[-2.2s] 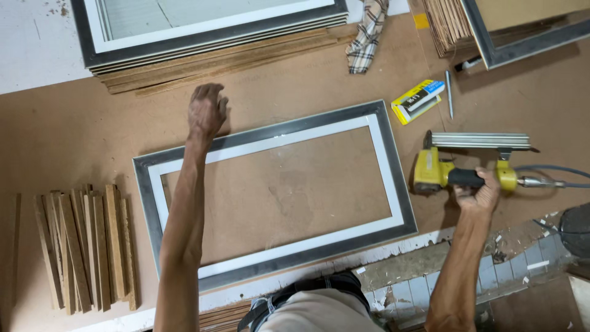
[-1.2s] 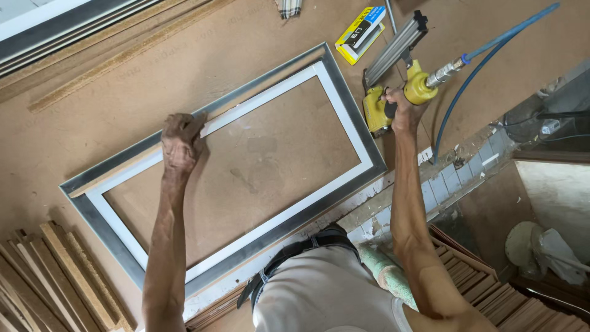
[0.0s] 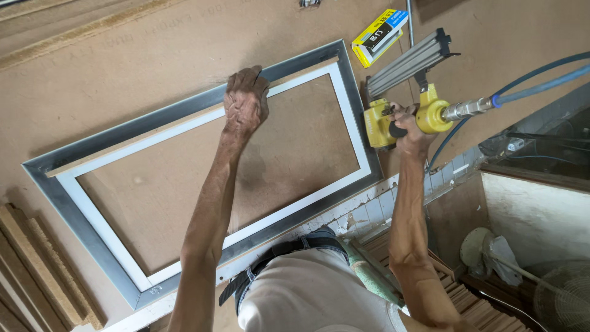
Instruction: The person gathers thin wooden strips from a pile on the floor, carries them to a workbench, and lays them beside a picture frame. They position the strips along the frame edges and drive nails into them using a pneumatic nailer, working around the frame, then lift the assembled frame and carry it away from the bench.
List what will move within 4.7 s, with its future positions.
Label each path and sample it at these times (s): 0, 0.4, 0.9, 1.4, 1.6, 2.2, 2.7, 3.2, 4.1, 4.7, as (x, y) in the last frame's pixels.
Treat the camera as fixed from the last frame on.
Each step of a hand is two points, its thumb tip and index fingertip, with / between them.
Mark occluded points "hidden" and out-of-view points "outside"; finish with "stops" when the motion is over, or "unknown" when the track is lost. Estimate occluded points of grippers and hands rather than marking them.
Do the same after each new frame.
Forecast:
yellow pneumatic nailer: (406, 103) (349, 98) (348, 98) (306, 114) (282, 118) (278, 123) (198, 146) (203, 152) (225, 126) (175, 129)
long thin wooden strip: (195, 117) (184, 118) (187, 120) (188, 115) (191, 113) (197, 111) (188, 111) (184, 109) (179, 104) (179, 104)
short thin wooden strip: (39, 263) (39, 263) (39, 263) (39, 263) (39, 263) (39, 263) (39, 263) (39, 263) (36, 258) (79, 231)
left hand: (267, 86)/(266, 81) (268, 88)/(267, 83) (268, 86)/(269, 83) (237, 97)/(235, 86) (209, 107)/(209, 99) (213, 104)/(215, 100) (126, 133)/(126, 126) (134, 133)/(135, 124) (88, 229)/(81, 233) (104, 207)/(88, 200)
right hand: (402, 115)/(409, 111) (349, 112)/(354, 101) (347, 110)/(353, 109) (303, 131)/(309, 122) (281, 132)/(286, 125) (279, 136)/(282, 134) (200, 160)/(204, 151) (207, 166)/(208, 162) (230, 139)/(232, 123) (184, 141)/(184, 133)

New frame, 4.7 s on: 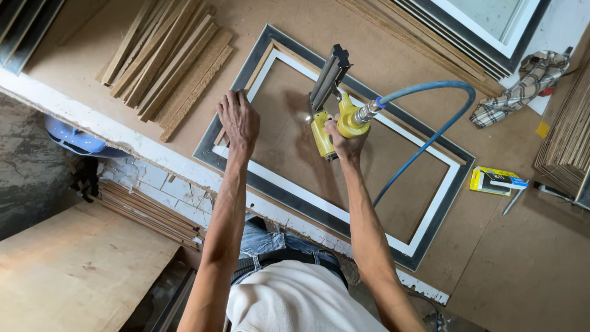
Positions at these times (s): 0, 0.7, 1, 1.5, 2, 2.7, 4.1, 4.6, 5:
yellow pneumatic nailer: (336, 111) (317, 75) (312, 71) (315, 70) (287, 125) (291, 126) (466, 285) (469, 299) (477, 309)
grey and white glazed picture frame: (334, 149) (334, 149) (334, 149) (334, 149) (334, 149) (334, 149) hidden (334, 179) (334, 174)
long thin wooden strip: (369, 103) (369, 103) (369, 103) (369, 103) (369, 103) (369, 103) hidden (317, 232) (315, 238)
short thin wooden strip: (244, 94) (245, 92) (242, 96) (243, 97) (238, 100) (237, 104) hidden (437, 236) (444, 227)
long thin wooden strip: (332, 19) (332, 19) (332, 19) (332, 19) (332, 19) (332, 19) (332, 19) (332, 19) (395, 63)
left hand: (243, 102)/(243, 89) (252, 109)/(248, 103) (253, 111)/(249, 107) (253, 112)/(251, 108) (235, 139)/(232, 131) (235, 138)/(233, 132) unknown
right hand: (330, 121)/(336, 117) (321, 92)/(326, 93) (316, 88)/(322, 90) (321, 89)/(327, 89) (293, 143)/(289, 141) (293, 144)/(299, 146) (466, 288)/(476, 287) (468, 304)/(477, 305) (479, 312)/(490, 318)

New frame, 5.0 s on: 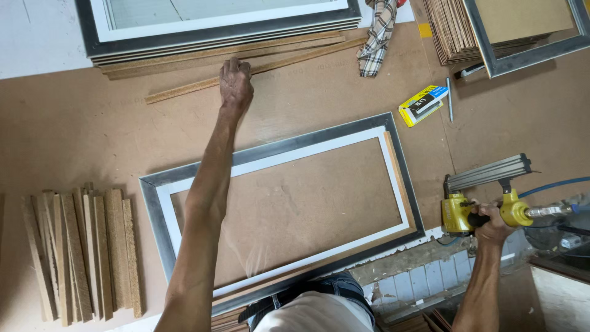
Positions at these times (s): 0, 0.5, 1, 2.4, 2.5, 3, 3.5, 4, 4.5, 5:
yellow pneumatic nailer: (483, 201) (475, 202) (476, 200) (395, 157) (393, 157) (396, 162) (342, 172) (338, 176) (306, 183) (260, 190)
long thin wooden strip: (256, 70) (260, 145) (267, 159) (260, 165) (259, 166) (259, 167) (265, 161) (271, 160) (271, 155) (273, 152)
left hand: (244, 71)/(247, 60) (244, 152)/(247, 143) (259, 163)/(261, 155) (332, 146)/(331, 143) (331, 147)/(331, 143) (331, 147)/(331, 143) (282, 159)/(282, 151) (283, 160)/(284, 155) (238, 166)/(240, 159) (216, 174)/(218, 165)
right hand: (486, 203)/(498, 200) (478, 203)/(486, 200) (478, 204)/(481, 206) (394, 172)/(399, 171) (393, 173)/(397, 172) (393, 176)/(400, 177) (342, 188)/(346, 184) (338, 189)/(342, 187) (306, 196)/(309, 191) (261, 204)/(264, 198)

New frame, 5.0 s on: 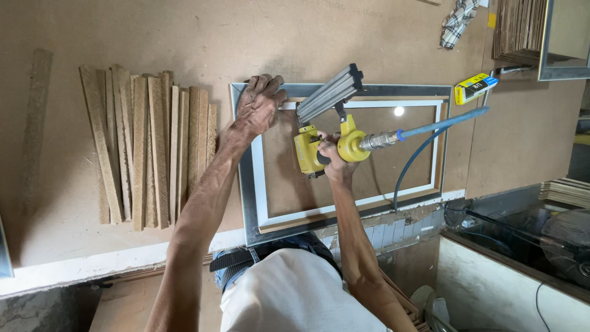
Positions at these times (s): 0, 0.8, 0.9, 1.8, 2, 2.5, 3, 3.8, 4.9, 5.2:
yellow pneumatic nailer: (330, 132) (350, 134) (353, 134) (334, 136) (335, 138) (352, 135) (346, 117) (337, 116) (292, 87) (292, 88)
long thin wooden strip: (348, 98) (349, 97) (349, 97) (360, 98) (359, 98) (359, 109) stops
short thin wooden strip: (212, 148) (212, 148) (212, 148) (212, 148) (212, 148) (212, 148) (203, 160) (247, 155) stops
left hand: (277, 105)/(281, 95) (251, 117)/(252, 102) (250, 128)/(248, 114) (288, 103)/(289, 98) (288, 106)/(289, 100) (264, 112)/(262, 99) (200, 152)/(193, 150) (236, 147)/(227, 137) (248, 148)/(242, 145) (249, 148)/(242, 145)
right hand: (327, 146)/(334, 140) (350, 149)/(358, 136) (353, 148)/(361, 133) (332, 147)/(338, 142) (332, 151)/(338, 147) (350, 150)/(358, 139) (347, 129)/(354, 115) (338, 129)/(344, 128) (309, 105)/(314, 103) (311, 107)/(317, 105)

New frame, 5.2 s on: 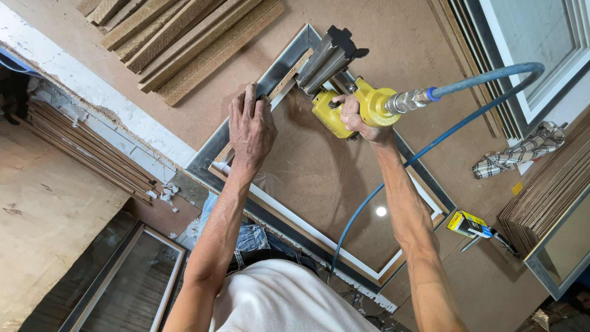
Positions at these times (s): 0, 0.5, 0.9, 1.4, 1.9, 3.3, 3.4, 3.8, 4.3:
yellow pneumatic nailer: (346, 89) (308, 142) (293, 152) (301, 158) (423, 274) (428, 279) (427, 281) (430, 279) (432, 269)
grey and white glazed picture frame: (323, 164) (323, 164) (323, 164) (323, 164) (332, 180) outside outside (130, 302) (125, 318)
short thin wooden strip: (416, 249) (416, 249) (416, 249) (416, 249) (437, 245) hidden hidden hidden hidden
short thin wooden strip: (267, 102) (265, 105) (264, 107) (266, 106) (247, 88) hidden hidden hidden hidden
left hand: (265, 107)/(262, 100) (242, 134)/(237, 119) (244, 143)/(235, 130) (238, 141)/(234, 132) (227, 118)/(219, 93) outside outside (137, 307)/(125, 314) (133, 327)/outside
right hand: (347, 119)/(353, 121) (313, 162)/(320, 166) (304, 169)/(309, 174) (310, 179)/(315, 179) (412, 273)/(415, 273) (452, 283)/(445, 283) (453, 283)/(446, 283) (462, 288)/(454, 287) (476, 285)/(469, 281)

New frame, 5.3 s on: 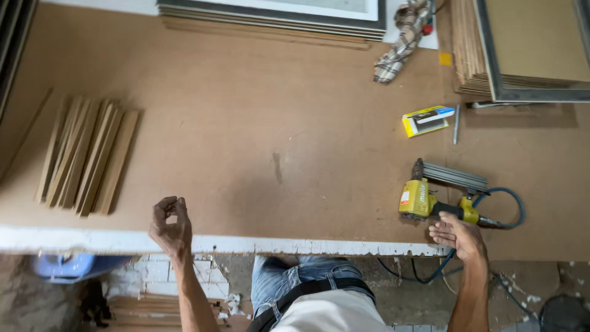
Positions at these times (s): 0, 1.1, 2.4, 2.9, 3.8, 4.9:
yellow pneumatic nailer: (441, 196) (441, 196) (444, 201) (445, 187) (434, 178) (381, 137)
grey and white glazed picture frame: (277, 9) outside (259, 162) stops
long thin wooden strip: (267, 37) (267, 37) (267, 37) (263, 51) (264, 116) (259, 123)
right hand: (447, 209)/(438, 213) (379, 17)/(384, 21) (466, 209)/(468, 208) (461, 205)/(479, 202) (433, 188)/(446, 187) (381, 173)/(388, 167)

